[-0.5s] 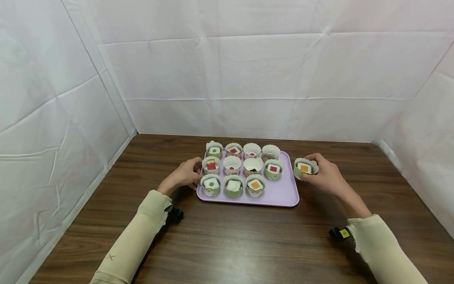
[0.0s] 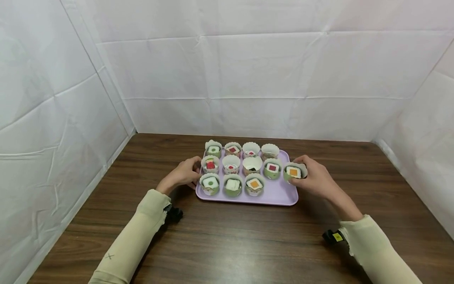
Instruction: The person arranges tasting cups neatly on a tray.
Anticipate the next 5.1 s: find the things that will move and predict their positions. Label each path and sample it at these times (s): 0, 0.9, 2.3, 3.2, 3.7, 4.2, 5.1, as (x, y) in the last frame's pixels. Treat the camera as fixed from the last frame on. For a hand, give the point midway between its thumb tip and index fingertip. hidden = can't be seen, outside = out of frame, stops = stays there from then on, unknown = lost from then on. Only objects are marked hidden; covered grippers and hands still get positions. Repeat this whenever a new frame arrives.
green paper cup with orange-centered sushi piece: (294, 173) (280, 184) stops
right hand: (291, 171) (278, 180) (289, 174) (295, 162) (291, 162) (289, 158) (286, 161)

